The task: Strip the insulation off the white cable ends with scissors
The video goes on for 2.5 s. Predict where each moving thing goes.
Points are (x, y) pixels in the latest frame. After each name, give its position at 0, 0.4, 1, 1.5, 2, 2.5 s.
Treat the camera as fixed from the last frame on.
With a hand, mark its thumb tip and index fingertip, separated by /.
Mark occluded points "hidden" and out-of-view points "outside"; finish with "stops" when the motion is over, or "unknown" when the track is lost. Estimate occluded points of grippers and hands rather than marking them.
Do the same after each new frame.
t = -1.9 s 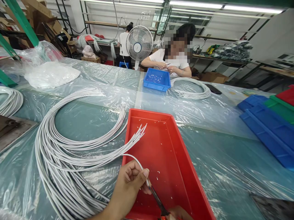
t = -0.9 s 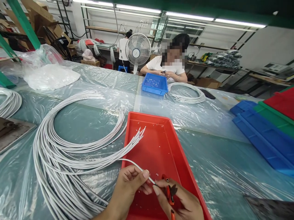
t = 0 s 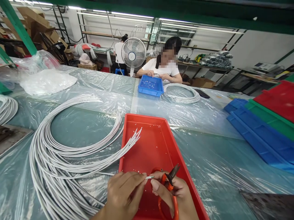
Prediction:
left hand: (142, 179)/(148, 178) (143, 182)/(150, 180) (145, 181)/(153, 182) (146, 179)/(149, 180) (148, 180)/(154, 188) (146, 178)/(152, 185)
right hand: (150, 182)/(149, 181) (152, 182)/(155, 187) (152, 180)/(156, 185) (151, 181)/(150, 180) (155, 181)/(156, 186) (158, 178)/(157, 180)

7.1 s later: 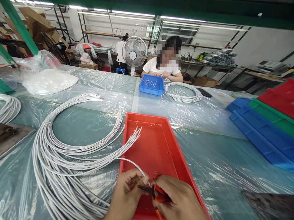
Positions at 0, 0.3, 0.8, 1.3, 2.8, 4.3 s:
orange-handled scissors: (156, 197) (164, 191) (162, 182) (166, 184) (184, 203) (169, 190)
single white cable: (139, 169) (140, 168) (141, 168) (143, 171) (144, 180) (143, 184)
left hand: (151, 177)/(151, 189) (151, 176)/(153, 188) (150, 176)/(155, 185) (153, 179)/(159, 191) (151, 187)/(158, 180) (152, 181)/(156, 195)
right hand: (166, 198)/(162, 202) (156, 193)/(158, 195) (152, 187)/(152, 191) (152, 188)/(155, 194) (166, 188)/(168, 200) (161, 180)/(161, 187)

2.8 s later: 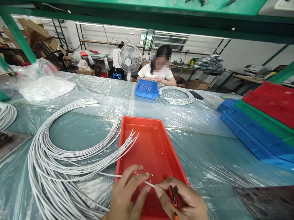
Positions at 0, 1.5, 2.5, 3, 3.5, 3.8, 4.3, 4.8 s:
orange-handled scissors: (174, 198) (161, 188) (159, 197) (156, 202) (173, 193) (171, 199) (171, 200) (171, 201)
single white cable: (138, 180) (137, 184) (138, 187) (137, 191) (139, 187) (140, 190) (138, 176) (136, 179)
left hand: (145, 186)/(150, 178) (145, 180)/(149, 193) (144, 185)/(147, 191) (146, 186)/(149, 195) (145, 188)/(151, 189) (146, 193)/(152, 190) (149, 177)/(152, 186) (148, 182)/(148, 179)
right hand: (157, 186)/(159, 197) (154, 179)/(153, 185) (157, 189)/(152, 194) (157, 193)/(151, 194) (161, 183)/(157, 181) (156, 189)/(154, 192) unknown

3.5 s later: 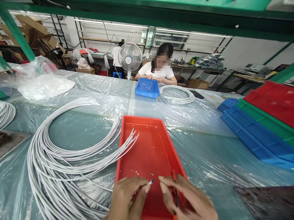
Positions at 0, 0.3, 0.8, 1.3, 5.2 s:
orange-handled scissors: (175, 194) (173, 200) (173, 201) (173, 202) (162, 197)
single white cable: (140, 188) (141, 190) (139, 176) (137, 179) (134, 169)
left hand: (147, 188)/(153, 190) (147, 194)/(153, 190) (150, 177)/(154, 186) (150, 182)/(150, 180) (140, 173)/(146, 183)
right hand: (163, 183)/(159, 182) (158, 189)/(155, 193) unknown

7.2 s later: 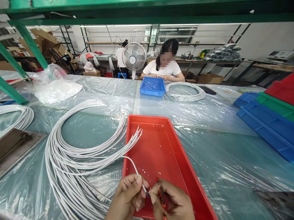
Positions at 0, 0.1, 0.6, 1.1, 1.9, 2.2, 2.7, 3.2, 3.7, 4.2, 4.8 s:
orange-handled scissors: (163, 199) (170, 193) (166, 189) (176, 180) (165, 170) (166, 173) (159, 173) (159, 174) (158, 174) (159, 175) (169, 174)
single white cable: (136, 169) (135, 169) (136, 169) (137, 170) (141, 176) (137, 173) (137, 174) (136, 174) (136, 175) (136, 174) (140, 177)
left hand: (143, 175)/(147, 187) (141, 174)/(144, 185) (148, 169)/(150, 192) (147, 164)/(152, 174) (151, 175)/(154, 178) (147, 168)/(148, 174) (147, 169)/(149, 178) (147, 168)/(150, 179) (146, 168)/(152, 176) (146, 167)/(152, 176) (149, 173)/(151, 180)
right hand: (154, 196)/(155, 206) (156, 187)/(156, 196) (156, 185)/(151, 183) (158, 170)/(160, 170) (148, 164)/(151, 171) (154, 166)/(161, 166) (156, 168)/(159, 169) (154, 169)/(160, 174) (154, 171)/(162, 177) (153, 171)/(162, 178) (152, 168)/(156, 171)

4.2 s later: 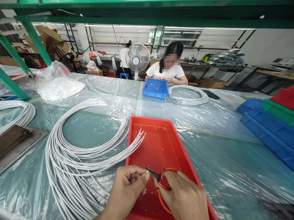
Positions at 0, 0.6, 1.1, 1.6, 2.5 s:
orange-handled scissors: (163, 180) (175, 180) (176, 191) (184, 185) (171, 193)
single white cable: (140, 178) (144, 181) (148, 183) (148, 177) (148, 181)
left hand: (151, 172)/(156, 181) (153, 178)/(155, 186) (154, 184)/(161, 183) (155, 182)/(161, 182) (152, 178)/(158, 184)
right hand: (157, 176)/(166, 184) (157, 173)/(160, 175) (167, 180)/(168, 189) (166, 177)/(166, 187) (164, 183)/(164, 188)

